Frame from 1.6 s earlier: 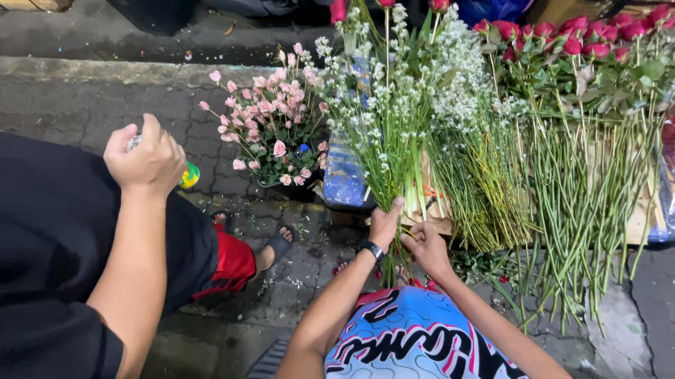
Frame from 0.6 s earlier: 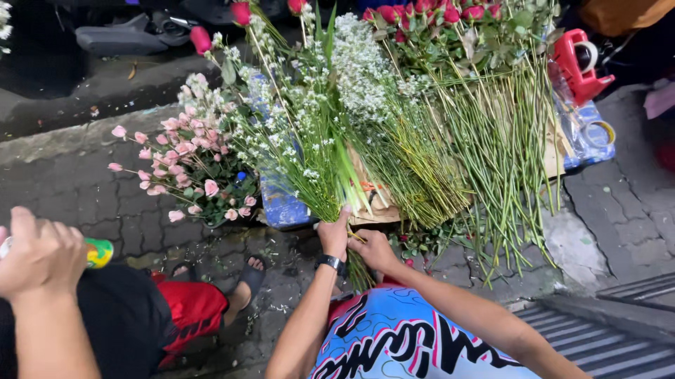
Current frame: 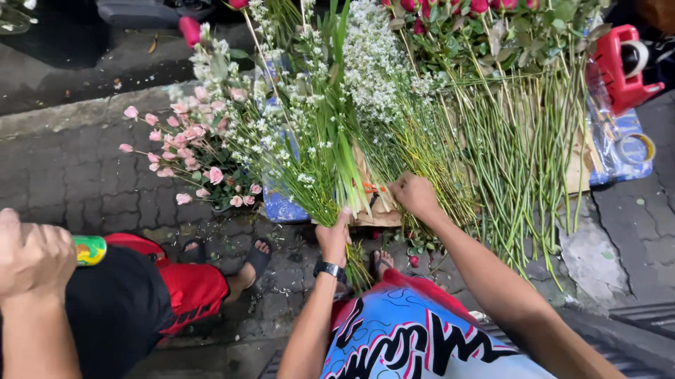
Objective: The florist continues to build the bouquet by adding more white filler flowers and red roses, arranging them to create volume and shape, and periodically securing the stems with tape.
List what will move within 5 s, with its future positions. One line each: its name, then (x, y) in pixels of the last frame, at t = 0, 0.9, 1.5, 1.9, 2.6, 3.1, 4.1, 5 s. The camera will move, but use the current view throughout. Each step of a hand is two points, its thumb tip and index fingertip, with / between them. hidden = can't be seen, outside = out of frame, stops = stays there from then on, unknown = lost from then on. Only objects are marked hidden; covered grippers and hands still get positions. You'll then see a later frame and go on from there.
bouquet of red roses and white filler flowers: (290, 126) (313, 129) (301, 139) (297, 138) (300, 137) (302, 129) (268, 137) (284, 132)
left hand: (347, 212)/(347, 219) (355, 211)/(351, 215) (343, 217)/(342, 218) (331, 213)/(338, 228) (341, 219)/(339, 219) (349, 212)/(341, 209) (351, 219)/(352, 222) (354, 221)/(352, 225)
right hand: (387, 190)/(398, 191) (396, 203)/(389, 192) (339, 243)/(341, 239) (341, 240)/(341, 237) (340, 242)/(342, 237) (342, 243)/(339, 233) (471, 97)/(475, 95) (484, 142)/(491, 139)

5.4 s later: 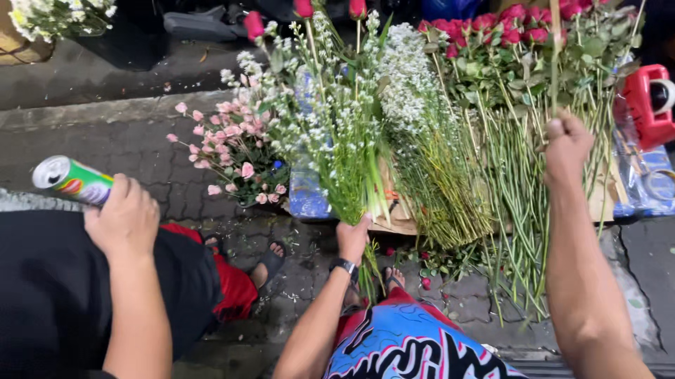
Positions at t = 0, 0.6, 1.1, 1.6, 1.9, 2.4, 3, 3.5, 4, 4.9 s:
bouquet of red roses and white filler flowers: (329, 132) (348, 123) (346, 105) (355, 113) (355, 117) (336, 119) (253, 123) (259, 135) (251, 138) (258, 143)
long-stemmed red rose: (556, 58) (360, 113) (348, 99) (364, 108) (363, 106) (337, 114) (257, 124) (257, 142) stops
left hand: (369, 214)/(366, 230) (379, 209)/(371, 205) (369, 214)/(356, 205) (373, 212)/(360, 204) (373, 216)/(359, 210) (355, 213)/(348, 209) (333, 215)/(334, 224) (344, 218)/(344, 231) (343, 220)/(342, 231) (337, 221)/(339, 233)
right hand: (549, 123)/(547, 109) (389, 227)/(387, 218) (362, 232)/(365, 236) (360, 238)/(366, 242) (358, 238)/(363, 241) (352, 241)/(356, 244) (435, 197)/(434, 196) (475, 152)/(483, 157) (542, 113)/(540, 100) (506, 106)/(510, 111)

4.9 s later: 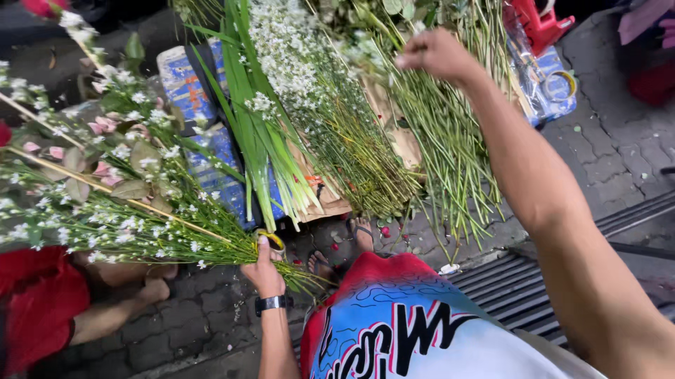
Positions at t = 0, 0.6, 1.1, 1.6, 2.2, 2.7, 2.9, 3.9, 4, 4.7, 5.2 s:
bouquet of red roses and white filler flowers: (127, 189) (117, 191) (119, 187) (135, 162) (87, 205) (76, 256) (77, 256) (125, 192) (124, 189) (107, 197) (99, 212)
long-stemmed red rose: (121, 195) (105, 197) (113, 191) (134, 148) (82, 201) (70, 246) (74, 252) (114, 168) (116, 163) (108, 189) (90, 209)
long-stemmed red rose: hidden (409, 77) (380, 68) (314, 149) (344, 126) (354, 86) stops
long green leaf: hidden hidden hidden hidden hidden (252, 147) (253, 150) (241, 202) (248, 200) (226, 195) (259, 262)
small yellowish tape roll: (269, 241) (262, 243) (268, 240) hidden hidden (226, 269) (223, 270) (199, 274) (194, 276) hidden hidden
left hand: (263, 238)/(270, 251) (257, 241)/(262, 250) (259, 235)/(264, 244) (250, 222)/(253, 227) (226, 262)/(232, 266) (230, 276)/(228, 275) (232, 280)/(230, 280) (239, 254)/(229, 248) (239, 257)/(229, 252) (223, 269)/(215, 263) (221, 284)/(214, 282)
right hand: (396, 63)/(402, 67) (410, 95)/(409, 95) (400, 114)/(399, 112) (318, 137)/(315, 135) (349, 138)/(343, 131) (265, 210)/(279, 205) (272, 206)/(280, 201) (229, 278)/(226, 272) (231, 281)/(230, 277) (190, 271)/(165, 280) (206, 326)/(177, 339)

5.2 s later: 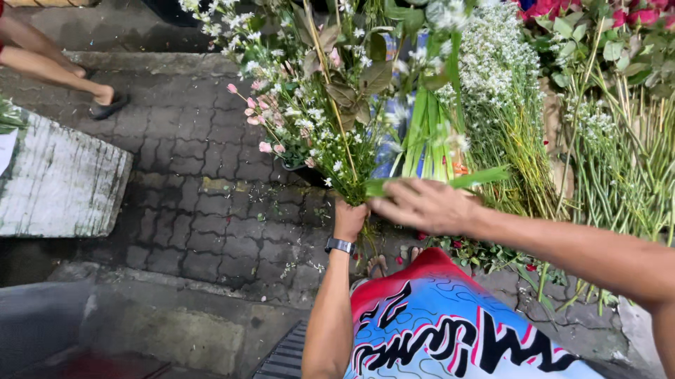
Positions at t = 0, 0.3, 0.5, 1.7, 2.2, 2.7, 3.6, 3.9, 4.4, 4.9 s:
bouquet of red roses and white filler flowers: (332, 95) (325, 97) (304, 98) (318, 97) (301, 116) (333, 110) (324, 105) (316, 102) (315, 99) (327, 92)
long-stemmed red rose: (329, 89) (320, 92) (306, 87) (317, 90) (299, 107) (330, 95) (321, 94) (317, 91) (302, 94) (313, 80)
long green leaf: (443, 183) (396, 169) (397, 171) (376, 161) (364, 170) (374, 168) (368, 169) (368, 173) (362, 157) (369, 155)
long green leaf: hidden hidden hidden hidden (459, 93) (401, 85) (394, 84) (401, 72) (453, 132) (392, 115)
left hand: (375, 198)/(370, 195) (369, 195)/(359, 187) (358, 190)/(348, 182) (382, 183)/(382, 199) (373, 196)/(371, 201) (389, 186)/(383, 186) (379, 196)/(371, 197) (380, 199)/(375, 196) (379, 190)/(375, 200) (384, 188)/(374, 183)
right hand: (395, 204)/(374, 199) (405, 187)/(404, 163) (417, 184)/(414, 153) (398, 179)/(396, 172) (461, 144)/(455, 144) (381, 185)/(389, 183) (430, 100)/(395, 98) (429, 126)/(407, 112) (464, 130)/(469, 113) (394, 194)/(395, 208)

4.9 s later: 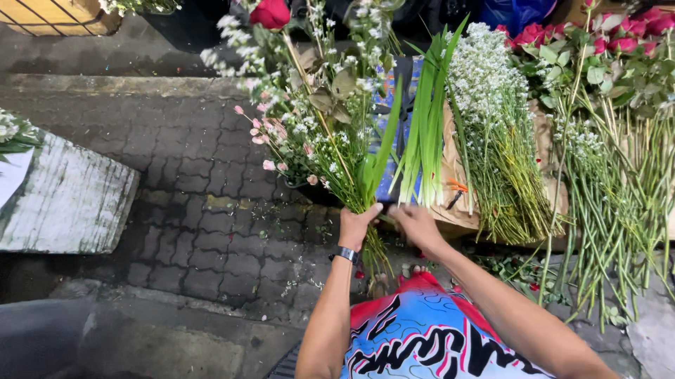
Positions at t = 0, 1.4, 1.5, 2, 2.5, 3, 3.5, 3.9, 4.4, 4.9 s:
bouquet of red roses and white filler flowers: (327, 116) (360, 117) (358, 115) (374, 108) (384, 112) (376, 107) (363, 98) (331, 98) (317, 119) (336, 101)
long-stemmed red rose: (314, 105) (347, 102) (347, 105) (360, 92) (374, 91) (364, 91) (364, 87) (327, 82) (307, 109) (334, 94)
long-stemmed red rose: (572, 100) (572, 100) (572, 100) (572, 100) (572, 100) (572, 100) (572, 100) (572, 100) (598, 116) (605, 103)
long green leaf: (367, 174) (382, 156) (381, 150) (403, 145) (409, 157) (403, 155) (392, 152) (390, 160) (384, 173) (397, 161)
long green leaf: (388, 137) (403, 160) (405, 158) (426, 155) (436, 166) (426, 163) (405, 154) hidden hidden hidden
long green leaf: hidden (416, 116) (413, 114) (428, 102) (432, 110) (427, 109) (414, 110) (387, 127) (370, 137) (387, 126)
left hand: (381, 205)/(372, 201) (396, 188)/(387, 182) (397, 186)/(386, 177) (411, 188)/(397, 185) (422, 194)/(410, 196) (416, 188)/(415, 190) (401, 183)/(397, 197) (391, 193)/(385, 194) (389, 202)/(381, 198) (397, 190)/(391, 189)
right hand: (390, 211)/(392, 224) (395, 190)/(395, 182) (404, 204)/(403, 191) (412, 224)/(412, 220) (415, 237)/(412, 233) (407, 236)/(406, 233) (396, 227)/(393, 226) (396, 227)/(393, 227) (575, 146)/(583, 150) (589, 132)/(588, 131)

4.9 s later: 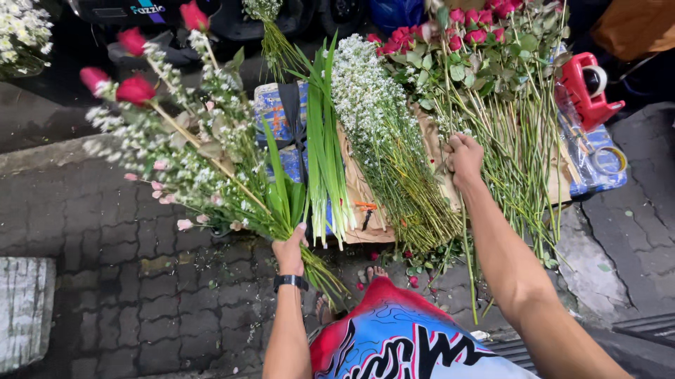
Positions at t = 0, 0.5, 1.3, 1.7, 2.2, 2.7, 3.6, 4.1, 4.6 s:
bouquet of red roses and white filler flowers: (211, 158) (197, 164) (202, 161) (202, 166) (205, 172) (197, 193) (208, 180) stops
long-stemmed red rose: (206, 153) (193, 153) (188, 154) (190, 165) (197, 169) (185, 188) (197, 175) stops
long-stemmed red rose: (451, 116) (415, 137) (412, 124) (412, 99) stops
long green leaf: (295, 200) (286, 206) (282, 202) (286, 208) (296, 210) (292, 227) (294, 218) stops
long green leaf: (275, 168) (266, 168) (259, 170) (261, 172) (270, 181) (265, 193) (270, 181) (273, 176) (275, 184)
white filler flower sprig: (454, 128) (454, 128) (454, 128) (466, 136) (512, 69) (362, 149) stops
long-stemmed red rose: hidden hidden hidden hidden hidden (476, 110) (458, 99) (452, 131) (492, 102)
small yellowish tape roll: hidden hidden hidden hidden hidden (309, 258) (309, 242) hidden hidden
left hand: (302, 229)/(297, 229) (290, 235)/(286, 233) (289, 228)/(283, 227) (295, 232)/(297, 248) (306, 233)/(307, 247) (302, 249)/(290, 266) (304, 246)/(296, 244) (307, 239)/(311, 257) (306, 241)/(306, 259)
right hand: (454, 137)/(455, 134) (429, 158)/(429, 149) (433, 159)/(434, 147) (480, 148)/(474, 136) (517, 89)/(515, 94) (482, 130)/(496, 125) (461, 116)/(456, 112) (454, 145)/(454, 150) (496, 125)/(490, 126)

